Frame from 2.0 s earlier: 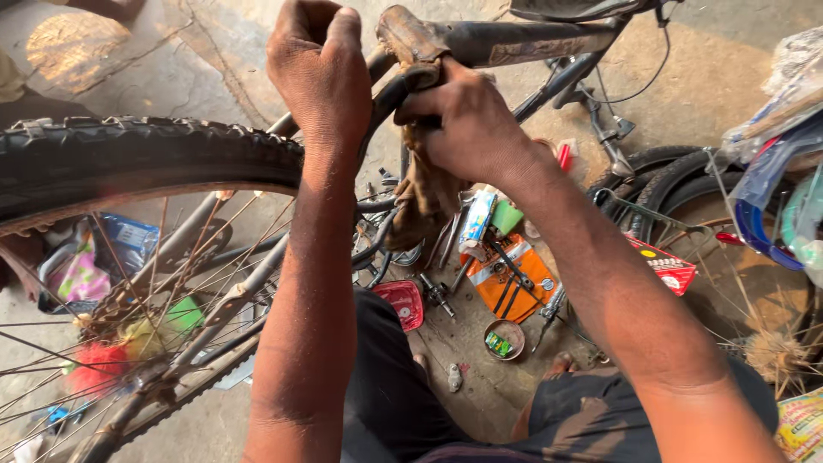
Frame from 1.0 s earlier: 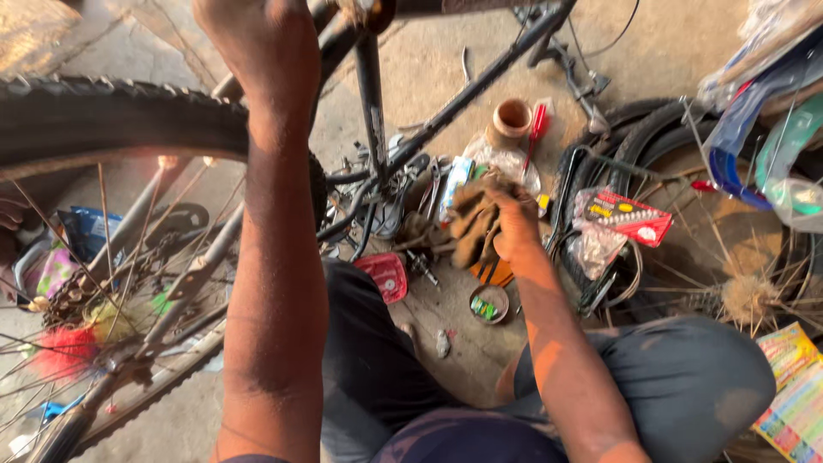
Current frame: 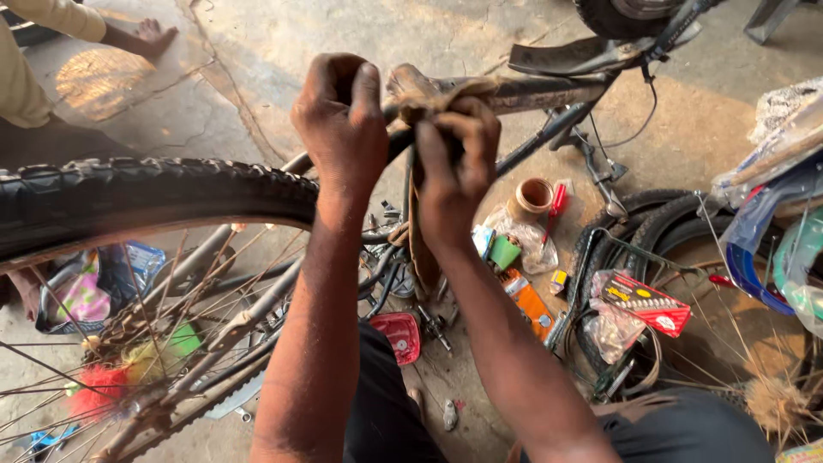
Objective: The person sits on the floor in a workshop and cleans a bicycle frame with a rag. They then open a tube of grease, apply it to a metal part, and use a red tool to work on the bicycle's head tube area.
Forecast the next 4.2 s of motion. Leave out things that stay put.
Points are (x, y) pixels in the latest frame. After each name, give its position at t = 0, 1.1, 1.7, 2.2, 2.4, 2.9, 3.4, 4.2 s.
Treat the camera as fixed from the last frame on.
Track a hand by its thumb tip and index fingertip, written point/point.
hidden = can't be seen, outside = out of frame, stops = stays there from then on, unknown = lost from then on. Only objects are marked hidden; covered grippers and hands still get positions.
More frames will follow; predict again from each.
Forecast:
dirty brown rag: (427, 141) (422, 191) (435, 221) (460, 200) (429, 202) (405, 194) (458, 213) (423, 220)
left hand: (364, 65)/(364, 69) (382, 93)/(383, 89) (378, 92)/(378, 86) (384, 94)/(384, 91) (384, 91)/(382, 88) (377, 87)/(376, 84) stops
right hand: (424, 132)/(436, 128) (424, 178)/(408, 161) (472, 164)/(465, 165) (462, 168)/(449, 148) (443, 177)/(418, 158) (447, 127)/(450, 74) (482, 162)/(486, 154) (428, 161)/(411, 160)

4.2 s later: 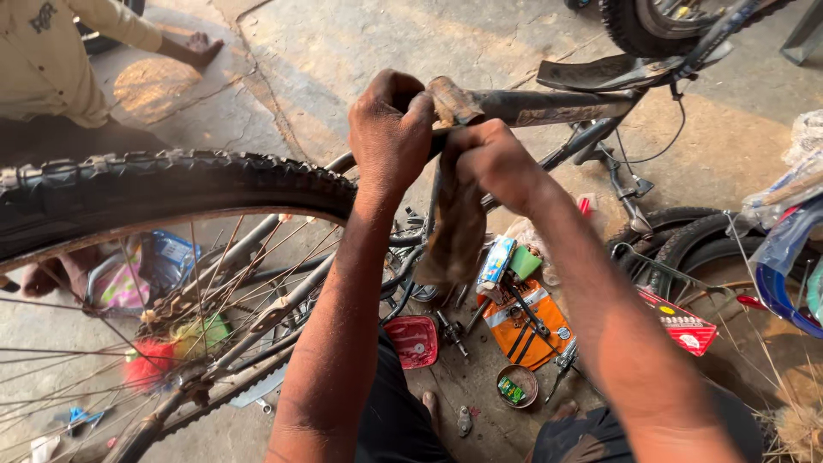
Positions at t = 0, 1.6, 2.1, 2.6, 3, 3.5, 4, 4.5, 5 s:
dirty brown rag: (453, 225) hidden hidden hidden (652, 278) stops
small blue carton: (495, 265) (495, 265) (495, 265) (495, 265) (502, 263) (535, 258) (543, 241) (525, 236) (511, 232)
clear plastic sleeve: hidden hidden hidden hidden hidden hidden (543, 307) (543, 288) (557, 280)

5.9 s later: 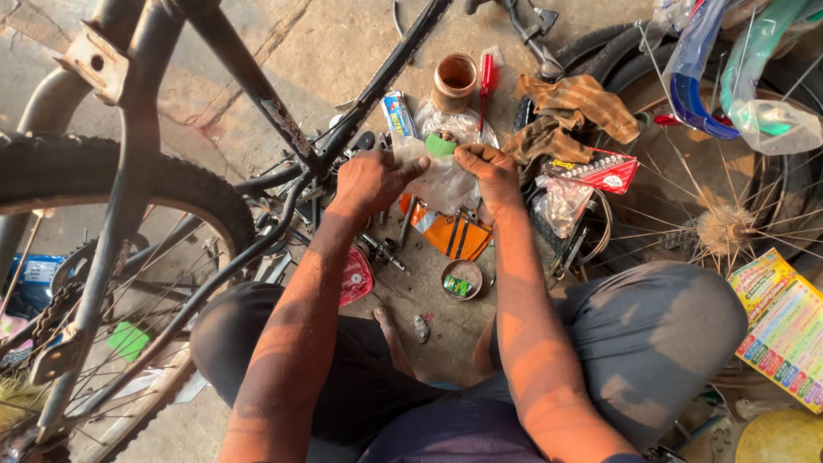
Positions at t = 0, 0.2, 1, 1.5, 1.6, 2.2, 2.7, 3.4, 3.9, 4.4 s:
silver metal axle: hidden hidden (429, 183) (441, 175) (445, 175) (414, 151) (416, 153) (390, 171) hidden hidden
clear plastic sleeve: (444, 180) (432, 189) (425, 164) (365, 166) (368, 171) (392, 207) stops
clear plastic bag: hidden hidden hidden (465, 197) (469, 195) (445, 181) (435, 187) (430, 177) (415, 185) (433, 188)
left hand: (426, 167)/(392, 186) (419, 162)/(393, 184) (412, 164)/(397, 181) (361, 147)/(344, 163) (386, 159)/(359, 158) (435, 156)/(439, 150) (429, 162)/(433, 157) (404, 145)/(412, 157) (397, 120)/(424, 143) (424, 119)/(440, 140)
right hand: (449, 132)/(444, 131) (455, 135)/(453, 134) (436, 150)/(424, 159) (462, 138)/(458, 158) (468, 135)/(463, 157) (446, 145)/(437, 122) (436, 139)/(425, 122) (433, 134)/(433, 124) (415, 168)/(416, 155) (444, 168)/(447, 162)

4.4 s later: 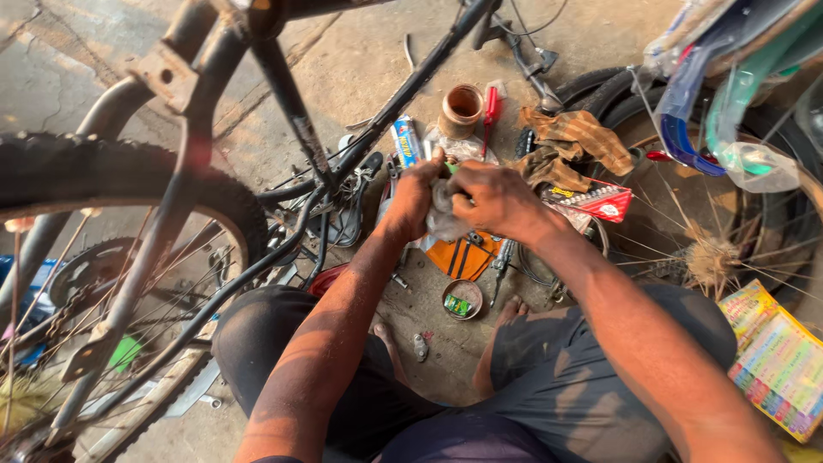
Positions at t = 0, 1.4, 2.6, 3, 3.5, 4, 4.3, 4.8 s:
clear plastic bag: (444, 210) (459, 248) (431, 155) (419, 160) (428, 139) (466, 187) (506, 150) hidden
silver bearing cup: hidden hidden hidden (441, 186) (441, 184) (439, 198) (438, 206) (434, 204)
left hand: (437, 145)/(451, 166) (419, 205)/(420, 197) (424, 164)/(453, 170) (427, 165)/(457, 173) (408, 153)/(450, 155) (416, 164)/(456, 174) (411, 159)/(462, 168) (414, 163)/(450, 156)
right hand: (456, 192)/(459, 187) (483, 245)/(456, 228) (453, 203)/(448, 187) (459, 168)/(460, 157) (452, 181)/(455, 173) (496, 161)/(501, 159) (506, 185)/(504, 156) (444, 213)/(434, 189)

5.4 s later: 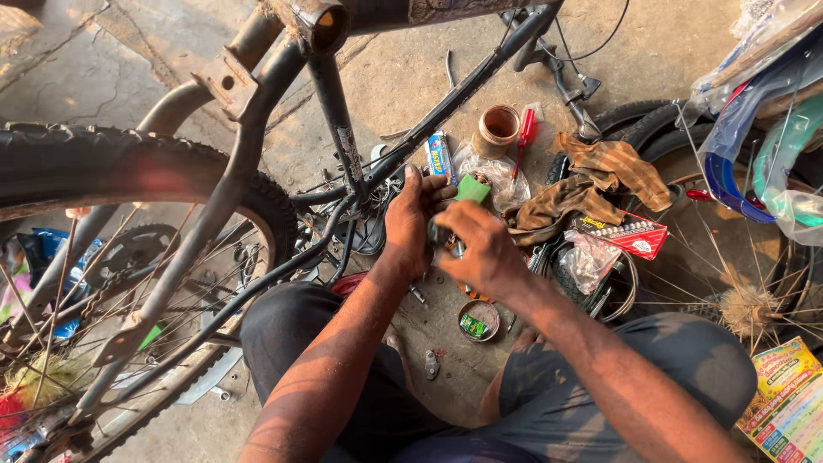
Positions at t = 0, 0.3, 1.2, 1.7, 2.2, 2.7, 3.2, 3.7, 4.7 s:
silver bearing cup: (446, 234) (457, 204) (430, 201) (449, 154) (365, 45) (360, 42) (366, 38) (357, 37) (351, 38)
left hand: (414, 172)/(447, 180) (443, 174)/(456, 179) (416, 168)/(443, 172) (413, 173)/(430, 173) (437, 147)/(444, 144) (430, 148)/(438, 145) (427, 147)/(439, 148) (427, 151)/(440, 149) (421, 144)/(434, 145)
right hand: (443, 243)/(439, 212) (448, 214)/(451, 185) (431, 210)/(424, 185) (450, 169)/(445, 142) (345, 70)/(383, 66) (345, 68)/(366, 53) (348, 62)/(381, 23) (344, 61)/(363, 18) (340, 51)/(364, 15)

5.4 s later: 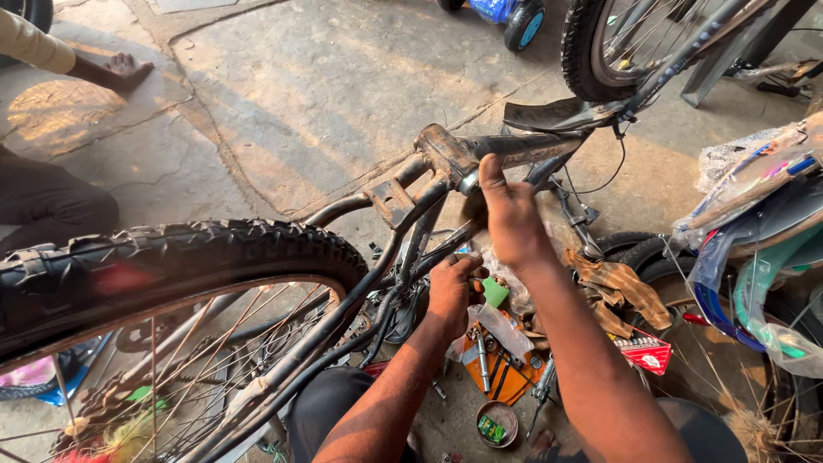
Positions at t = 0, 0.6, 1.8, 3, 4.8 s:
silver bearing cup with lockring: hidden hidden (452, 282) (492, 318) (455, 275)
red plastic tray: (377, 369) (377, 369) (377, 369) (377, 369) (484, 333)
left hand: (478, 255)/(480, 258) (472, 253)/(476, 254) (447, 244)/(461, 251) (492, 274)/(508, 277) (449, 263)/(458, 254)
right hand: (487, 164)/(473, 204) (478, 167)/(473, 205) (466, 190)/(478, 167) (505, 292)/(490, 289) (479, 333)/(477, 322)

